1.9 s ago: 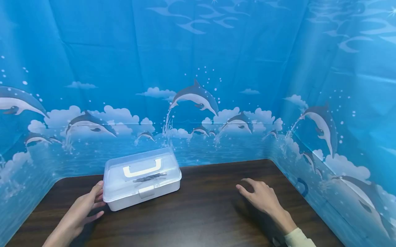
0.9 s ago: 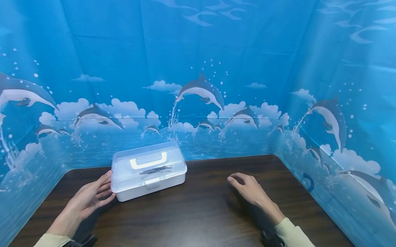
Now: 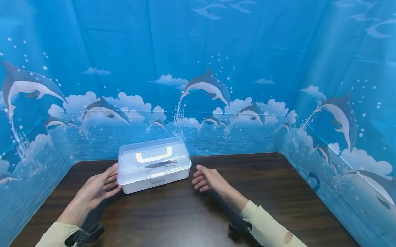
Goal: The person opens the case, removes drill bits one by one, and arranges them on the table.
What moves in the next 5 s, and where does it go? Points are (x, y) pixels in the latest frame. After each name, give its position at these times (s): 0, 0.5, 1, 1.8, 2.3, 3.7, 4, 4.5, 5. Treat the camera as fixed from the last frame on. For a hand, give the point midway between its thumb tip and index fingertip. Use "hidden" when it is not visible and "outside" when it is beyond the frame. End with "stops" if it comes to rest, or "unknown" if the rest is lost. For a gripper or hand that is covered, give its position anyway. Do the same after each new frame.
left hand: (112, 168) (111, 168) (110, 168) (112, 169) (112, 168) (111, 169) (111, 170) (114, 163) (124, 170)
right hand: (192, 172) (173, 175) (158, 179) (156, 179) (156, 180) (158, 188) (162, 183) (180, 154) (176, 160)

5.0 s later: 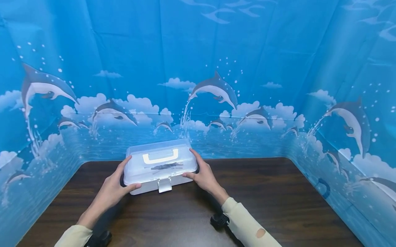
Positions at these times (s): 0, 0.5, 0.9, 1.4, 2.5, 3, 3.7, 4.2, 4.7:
white plastic case with clear lid: (160, 167) (159, 170) (160, 175) (164, 191) (166, 194) stops
left hand: (131, 171) (125, 165) (124, 163) (119, 159) (123, 167) (129, 172) (129, 175) (128, 164) (132, 167)
right hand: (182, 162) (184, 159) (187, 156) (195, 144) (197, 154) (197, 161) (196, 165) (203, 154) (189, 158)

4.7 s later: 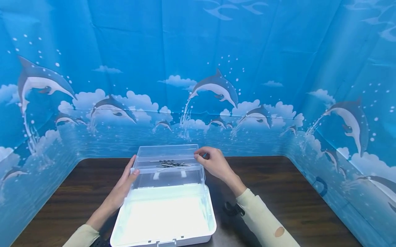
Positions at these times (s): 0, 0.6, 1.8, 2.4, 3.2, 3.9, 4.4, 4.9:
dark twist drill bit: hidden hidden hidden (175, 162) (189, 148) (221, 155) (217, 162) (218, 165)
right hand: (190, 156) (181, 165) (184, 164) (185, 162) (199, 150) (227, 156) (224, 161) (224, 165)

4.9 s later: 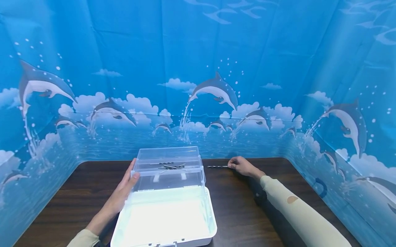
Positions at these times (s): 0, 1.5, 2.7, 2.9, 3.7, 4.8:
right hand: (224, 167) (224, 166) (207, 156) (201, 154) (181, 164) (181, 168)

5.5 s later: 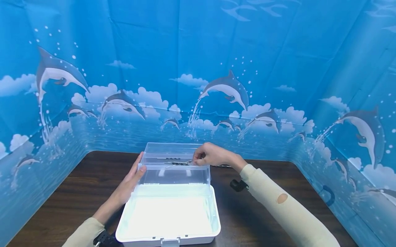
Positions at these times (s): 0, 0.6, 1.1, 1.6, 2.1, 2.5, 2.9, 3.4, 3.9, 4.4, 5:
thin silver drill bit: (183, 163) (192, 156) (213, 149) (222, 158) (221, 167) stops
right hand: (190, 164) (199, 158) (219, 153) (227, 160) (224, 169) (224, 169) (223, 170) (223, 170) (220, 161) (206, 157) (190, 160)

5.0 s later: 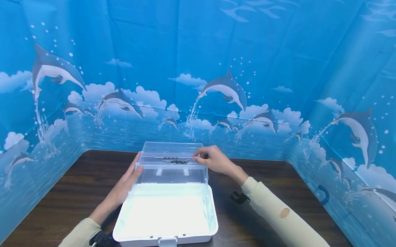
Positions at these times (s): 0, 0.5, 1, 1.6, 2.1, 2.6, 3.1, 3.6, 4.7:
black and silver drill bit: hidden hidden hidden hidden hidden (175, 161) (177, 159) (190, 153) (219, 164)
right hand: (188, 159) (181, 163) (180, 164) (179, 163) (179, 162) (180, 160) (183, 158) (197, 152) (224, 165)

